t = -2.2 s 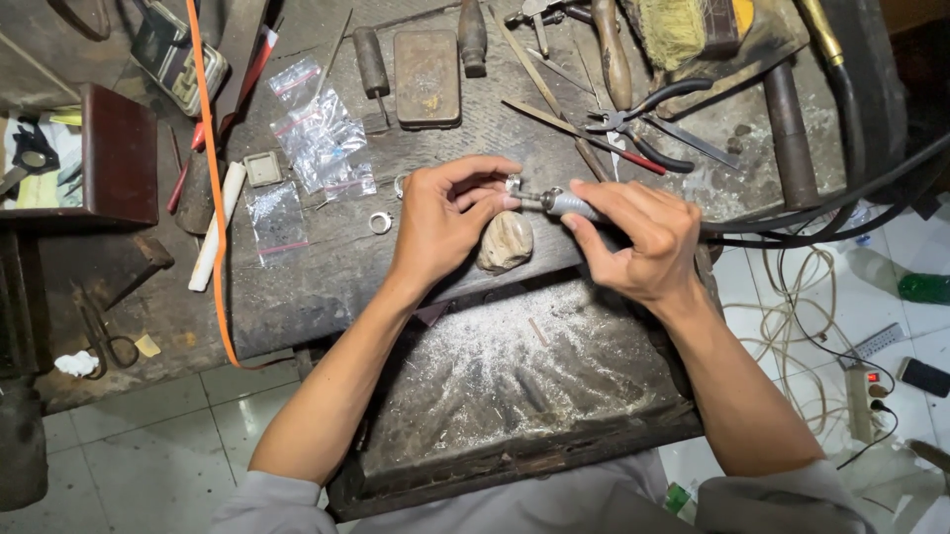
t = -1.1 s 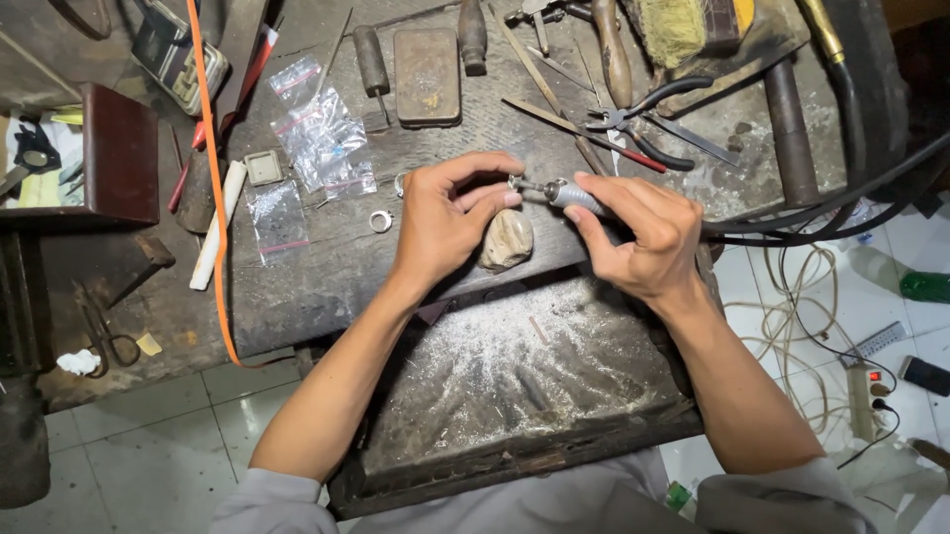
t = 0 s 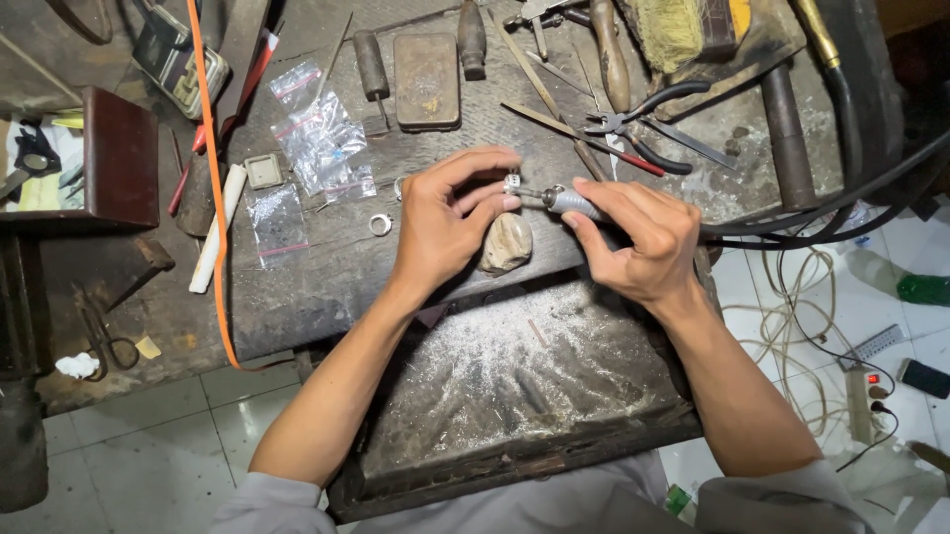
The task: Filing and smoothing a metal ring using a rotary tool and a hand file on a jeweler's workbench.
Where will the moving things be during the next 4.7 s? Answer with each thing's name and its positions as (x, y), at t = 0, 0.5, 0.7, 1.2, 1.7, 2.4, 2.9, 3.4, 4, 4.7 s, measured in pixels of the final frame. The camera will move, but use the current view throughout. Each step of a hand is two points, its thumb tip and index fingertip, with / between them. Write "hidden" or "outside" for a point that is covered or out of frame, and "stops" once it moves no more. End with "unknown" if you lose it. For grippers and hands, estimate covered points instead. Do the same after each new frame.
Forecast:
left hand: (521, 195)/(517, 159) (506, 190)/(511, 178) (509, 196)/(512, 182) (509, 195)/(511, 176) (512, 196)/(517, 176) (511, 200)/(520, 183) stops
right hand: (568, 209)/(574, 188) (581, 202)/(588, 182) (581, 206)/(588, 186) (571, 220)/(574, 204) (569, 219)/(575, 202) (570, 218)/(574, 202) (573, 220)/(576, 204) stops

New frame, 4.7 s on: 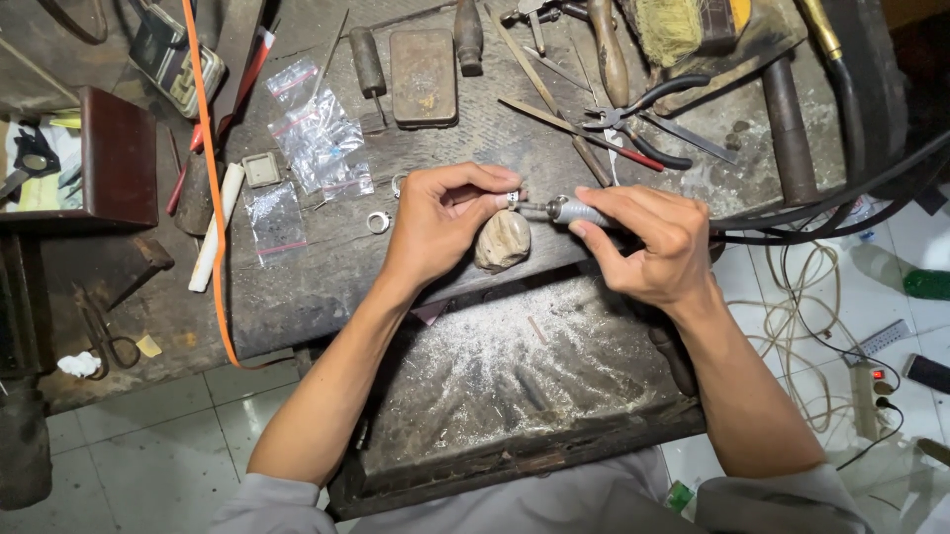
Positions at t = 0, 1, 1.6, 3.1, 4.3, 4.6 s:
silver ring: (512, 199) (494, 174) (484, 173) (509, 187) stops
rotary tool handpiece: (580, 214) (597, 201) (597, 202) (578, 209) (566, 212) (567, 214)
left hand: (507, 196)/(513, 182) (491, 172)/(494, 153) (479, 167)/(487, 152) (515, 204)/(506, 157) (519, 201)/(516, 170) (516, 203)/(517, 171)
right hand: (574, 217)/(578, 203) (588, 207)/(596, 182) (587, 208)/(595, 182) (574, 213)/(576, 198) (562, 222)/(564, 205) (562, 224)/(564, 207)

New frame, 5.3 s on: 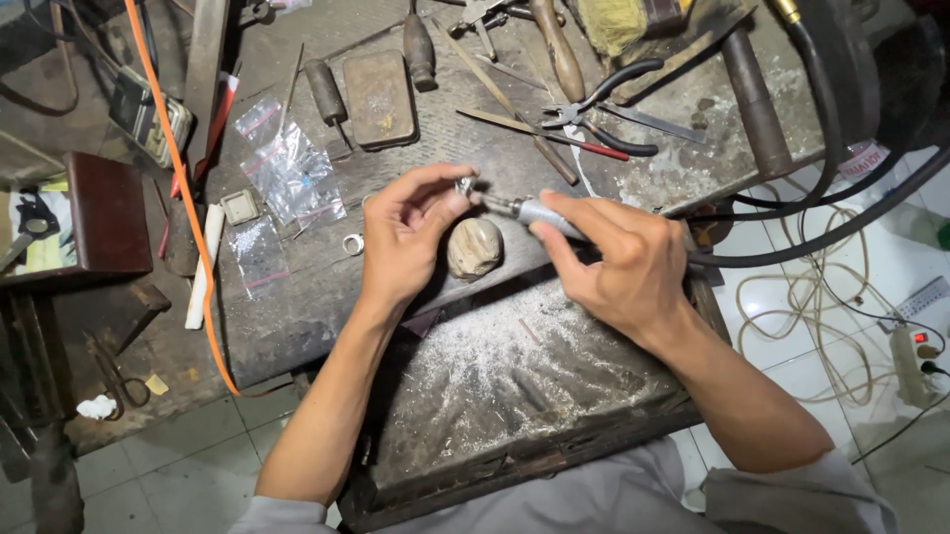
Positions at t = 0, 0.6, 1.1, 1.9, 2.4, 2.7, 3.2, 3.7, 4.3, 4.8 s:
silver ring: (466, 185) (456, 181) (474, 192) (478, 197) (477, 200) (477, 200) (474, 200) (475, 197) (476, 203) (463, 189)
rotary tool handpiece: (549, 218) (554, 208) (536, 219) (531, 217) (530, 218) (532, 217) (553, 219) (546, 220) (540, 225) (581, 199)
left hand: (467, 191)/(464, 161) (441, 180)/(459, 160) (481, 206)/(476, 173) (482, 209)/(482, 184) (485, 209)/(485, 183) (485, 208)/(485, 182) (482, 204)/(482, 181) (482, 204)/(480, 180) (484, 204)/(483, 190) (469, 198)/(465, 177)
right hand: (539, 229)/(540, 209) (543, 216)/(549, 196) (526, 229)/(530, 214) (524, 229)/(527, 209) (523, 228)/(526, 208) (523, 226)/(528, 206) (544, 232)/(548, 212) (538, 230)/(541, 213) (528, 238)/(533, 216) (565, 200)/(576, 178)

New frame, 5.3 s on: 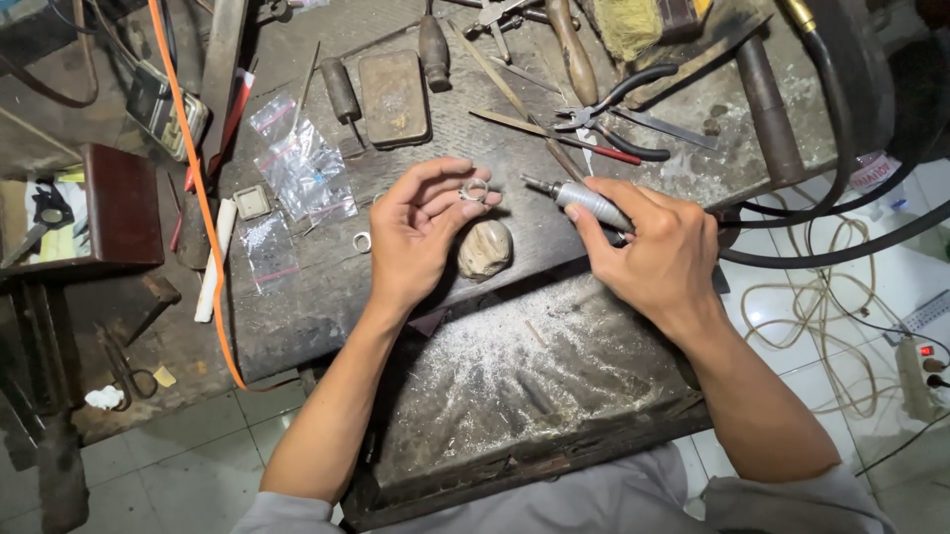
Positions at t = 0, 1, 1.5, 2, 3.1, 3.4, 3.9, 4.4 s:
rotary tool handpiece: (589, 203) (586, 205) (585, 205) (585, 206) (581, 206) (575, 207) (572, 210) (553, 220)
left hand: (481, 201)/(466, 162) (465, 194)/(454, 159) (455, 185)/(459, 156) (465, 193)/(453, 157) (468, 193)/(452, 164) (478, 204)/(454, 166) (470, 200)/(472, 162) (475, 200)/(484, 170)
right hand: (578, 212)/(587, 188) (578, 215)/(588, 190) (577, 217)/(586, 192) (577, 216)/(585, 190) (572, 215)/(580, 191) (564, 213)/(574, 186) (560, 215)/(565, 190) (545, 226)/(545, 206)

